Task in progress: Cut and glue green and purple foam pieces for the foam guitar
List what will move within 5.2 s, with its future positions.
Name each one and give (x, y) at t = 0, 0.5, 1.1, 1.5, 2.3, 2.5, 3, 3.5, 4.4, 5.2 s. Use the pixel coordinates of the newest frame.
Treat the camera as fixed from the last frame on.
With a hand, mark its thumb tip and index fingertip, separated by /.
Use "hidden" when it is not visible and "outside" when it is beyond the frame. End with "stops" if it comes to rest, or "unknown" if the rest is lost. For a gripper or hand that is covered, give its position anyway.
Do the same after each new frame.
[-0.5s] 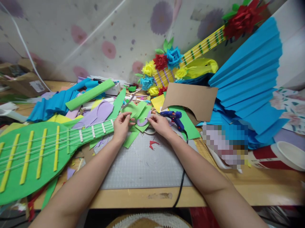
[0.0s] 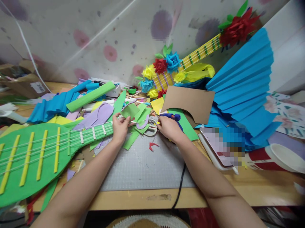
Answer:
blue hot glue gun: (173, 118) (173, 118) (164, 119) (163, 120) (163, 119) (163, 119) (165, 118) (165, 117) (165, 119) (170, 118)
left hand: (131, 116)/(122, 114) (137, 121)/(134, 122) (136, 122)/(136, 122) (137, 122)/(136, 122) (138, 122)/(136, 122) (138, 122)/(136, 122) (138, 123)/(136, 123) (138, 123)/(136, 122) (136, 122)/(135, 122) (133, 117)/(129, 115)
right hand: (158, 124)/(158, 123) (169, 123)/(173, 122) (158, 123)/(162, 129) (158, 124)/(162, 129) (158, 124)/(162, 128) (159, 123)/(163, 128) (160, 122)/(164, 128) (160, 122)/(164, 127) (162, 122)/(164, 126) (170, 114)/(173, 114)

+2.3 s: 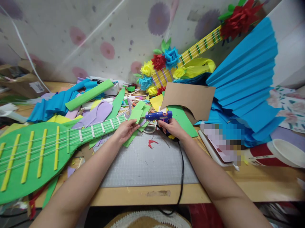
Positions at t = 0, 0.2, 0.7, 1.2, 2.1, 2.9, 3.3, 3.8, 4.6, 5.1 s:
curved purple foam strip: (143, 122) (143, 122) (143, 122) (143, 122) (143, 122) (143, 122) (143, 122) (150, 112) (152, 115) (152, 116)
blue hot glue gun: (162, 117) (162, 116) (163, 115) (164, 114) (164, 116) (169, 115) stops
left hand: (137, 120)/(135, 120) (137, 120)/(134, 120) (137, 120)/(135, 120) (137, 121)/(135, 120) (135, 120)/(134, 120) (131, 114)/(127, 113) (135, 117)/(131, 115) (136, 118)/(132, 116) (137, 119)/(133, 117) (138, 120)/(133, 117)
right hand: (157, 121)/(161, 125) (157, 120)/(161, 125) (159, 119)/(163, 125) (159, 119)/(163, 125) (161, 119)/(163, 123) (168, 111)/(172, 111) (137, 125)/(141, 125) (147, 113)/(148, 118) (150, 121)/(151, 119) (150, 122)/(150, 117)

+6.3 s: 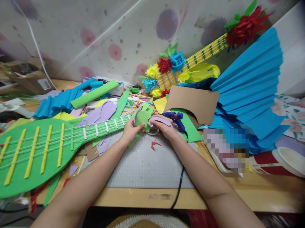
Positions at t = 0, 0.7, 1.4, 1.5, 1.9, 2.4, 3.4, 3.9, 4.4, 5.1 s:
curved purple foam strip: (160, 120) (159, 116) (159, 116) (159, 116) (157, 117) (155, 116) stops

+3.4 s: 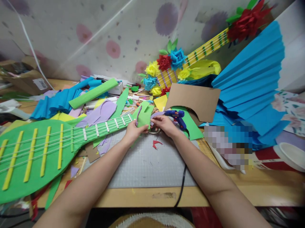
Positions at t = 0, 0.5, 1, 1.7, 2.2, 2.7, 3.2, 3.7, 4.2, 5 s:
curved purple foam strip: (156, 114) (154, 114) (154, 114) (154, 115) (154, 116) (152, 116) (149, 121) (151, 121) (154, 118) (154, 119)
left hand: (151, 126)/(147, 122) (151, 126)/(147, 123) (151, 125)/(147, 122) (150, 125)/(147, 122) (150, 125)/(146, 122) (149, 124)/(146, 122) (142, 131)/(141, 127) (147, 125)/(144, 122) (148, 121)/(141, 118) (148, 120)/(142, 119)
right hand: (149, 121)/(151, 123) (149, 120)/(151, 123) (149, 120)/(150, 121) (148, 121)/(150, 123) (148, 121)/(150, 123) (149, 121)/(149, 120) (149, 119)/(149, 121) (151, 119)/(154, 117) (146, 122)/(151, 117) (146, 121)/(155, 116)

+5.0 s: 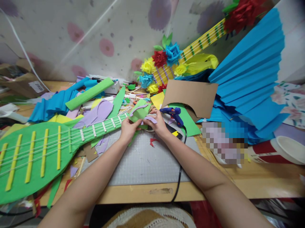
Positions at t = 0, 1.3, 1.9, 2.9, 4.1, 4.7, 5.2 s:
left hand: (144, 119)/(138, 118) (140, 117)/(135, 113) (140, 119)/(135, 115) (139, 118)/(131, 114) (140, 121)/(132, 116) (140, 121)/(133, 116) (139, 119)/(131, 110)
right hand: (143, 120)/(151, 114) (143, 118)/(144, 120) (142, 120)/(144, 121) (144, 119)/(144, 123) (146, 124)/(144, 124) (146, 124)/(144, 123) (148, 121)/(148, 122)

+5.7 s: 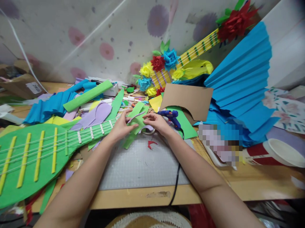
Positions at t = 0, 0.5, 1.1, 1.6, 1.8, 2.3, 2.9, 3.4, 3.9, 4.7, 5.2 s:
green foam guitar: (55, 150) (55, 149) (64, 145) (65, 146) (64, 146) (64, 147) (53, 150) (51, 149) (51, 155) (46, 151) (48, 154)
curved purple foam strip: (146, 125) (142, 124) (142, 124) (143, 124) (143, 123) (143, 123) (137, 117) (135, 117) (136, 118) (134, 120) (135, 117)
light green foam scrap strip: (130, 139) (130, 139) (130, 139) (130, 139) (130, 139) (130, 139) (130, 139) (130, 139) (130, 139) (130, 138) (135, 107)
left hand: (137, 125)/(132, 110) (125, 127)/(122, 117) (134, 128)/(129, 112) (137, 129)/(132, 109) (137, 128)/(131, 108) (136, 128)/(129, 108) (129, 123)/(120, 105) (127, 121)/(119, 104) (130, 130)/(123, 113) (125, 124)/(118, 109) (127, 129)/(120, 112)
right hand: (143, 121)/(143, 119) (148, 119)/(149, 116) (148, 120)/(149, 116) (147, 120)/(152, 116) (148, 120)/(152, 116) (147, 120)/(152, 116) (145, 121)/(148, 119) (142, 127)/(142, 120) (152, 119)/(152, 117) (143, 120)/(145, 110) (142, 123)/(139, 115)

